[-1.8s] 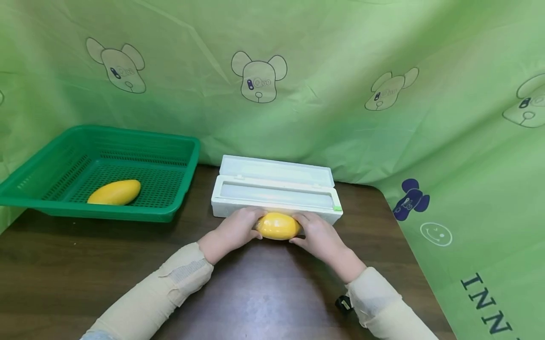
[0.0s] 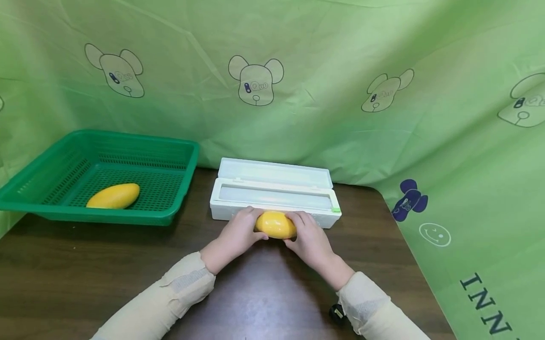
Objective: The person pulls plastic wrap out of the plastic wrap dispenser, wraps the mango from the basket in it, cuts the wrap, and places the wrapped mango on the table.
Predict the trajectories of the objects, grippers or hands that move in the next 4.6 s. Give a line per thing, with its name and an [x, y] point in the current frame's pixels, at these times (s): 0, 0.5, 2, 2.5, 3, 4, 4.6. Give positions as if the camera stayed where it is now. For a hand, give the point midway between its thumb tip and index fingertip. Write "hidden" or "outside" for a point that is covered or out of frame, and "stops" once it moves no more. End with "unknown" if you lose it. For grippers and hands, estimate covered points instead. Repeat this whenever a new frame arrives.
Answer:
clear plastic wrap sheet: [276, 222] [278, 219] [275, 220] [273, 223] [274, 227] [277, 230] [281, 237]
left hand: [273, 226] [270, 227] [269, 231] [268, 233] stops
right hand: [291, 229] [290, 231] [289, 234] [289, 236] [292, 237] [294, 238] [332, 209]

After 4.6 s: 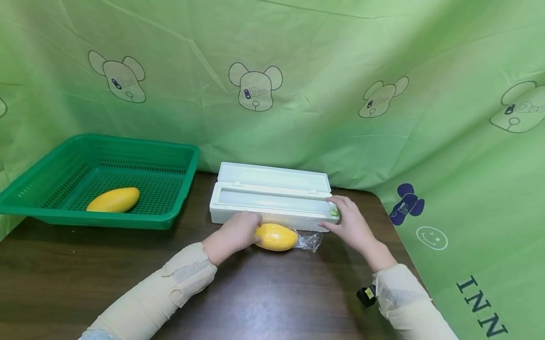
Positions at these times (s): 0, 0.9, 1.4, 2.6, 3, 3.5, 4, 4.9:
small green slide cutter: [335, 213] [335, 213] [335, 214] [308, 212] [293, 211] [277, 208] [240, 205] [225, 204]
left hand: [265, 238] [323, 205] [338, 217] [308, 213] [290, 210] [272, 208] [236, 204] [221, 202]

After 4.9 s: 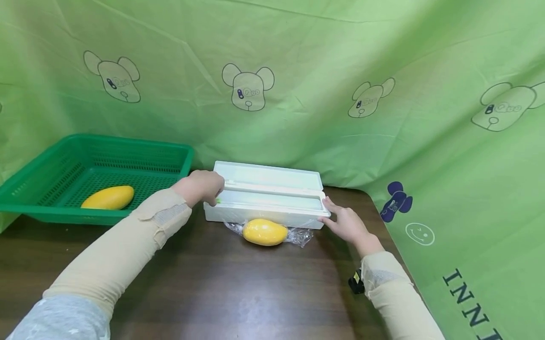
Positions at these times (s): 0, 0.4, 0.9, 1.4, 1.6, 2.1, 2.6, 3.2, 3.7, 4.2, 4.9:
left hand: [215, 200] [214, 200] [211, 196] [239, 228] [253, 229] [260, 232] [262, 233] [261, 237] [261, 237] [259, 226] [253, 221]
right hand: [328, 209] [329, 209] [328, 209] [327, 214] [329, 211] [289, 217] [286, 219] [284, 230] [283, 239] stops

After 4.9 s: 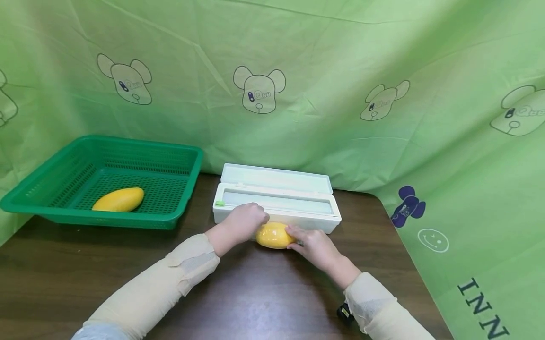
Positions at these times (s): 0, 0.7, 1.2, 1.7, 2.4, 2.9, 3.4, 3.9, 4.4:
yellow mango: [275, 236] [275, 237] [275, 236] [276, 235] [280, 230] [277, 231] [274, 231] [267, 237] [264, 238]
clear plastic wrap sheet: [275, 234] [275, 236] [275, 235] [276, 234] [280, 230] [277, 231] [274, 231] [267, 237] [264, 238]
left hand: [263, 225] [257, 237] [255, 237] [266, 243] [271, 225] [267, 226] [267, 227] [272, 223] [273, 221]
right hand: [292, 240] [292, 240] [290, 239] [299, 228] [309, 224] [304, 220] [291, 213] [284, 217] [284, 216]

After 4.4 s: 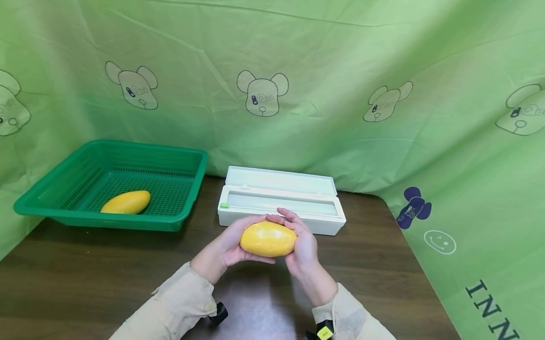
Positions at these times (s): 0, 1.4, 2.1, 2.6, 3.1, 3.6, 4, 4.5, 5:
yellow mango: [268, 239] [272, 245] [270, 241] [271, 246] [271, 251] [274, 241] [272, 249] [272, 254] [267, 247]
clear plastic wrap sheet: [268, 239] [272, 245] [270, 241] [271, 246] [271, 251] [274, 241] [272, 249] [272, 254] [267, 247]
left hand: [277, 222] [281, 231] [281, 229] [279, 233] [281, 238] [275, 218] [281, 241] [281, 251] [275, 245]
right hand: [288, 218] [296, 228] [286, 229] [299, 230] [302, 234] [301, 222] [295, 222] [297, 228] [286, 224]

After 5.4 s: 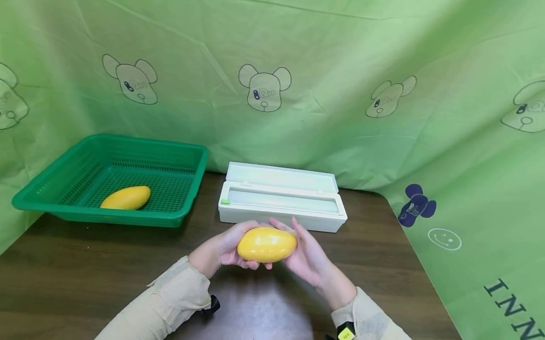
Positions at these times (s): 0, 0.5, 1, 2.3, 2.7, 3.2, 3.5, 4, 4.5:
yellow mango: [267, 245] [265, 245] [261, 243] [274, 234] [270, 237] stops
clear plastic wrap sheet: [267, 245] [265, 245] [261, 243] [274, 234] [270, 237] stops
left hand: [276, 240] [277, 239] [273, 233] [263, 224] [263, 225] [261, 231] stops
right hand: [285, 221] [279, 230] [284, 243] [296, 239] [291, 241] [291, 239] [289, 238] [295, 239] [297, 239]

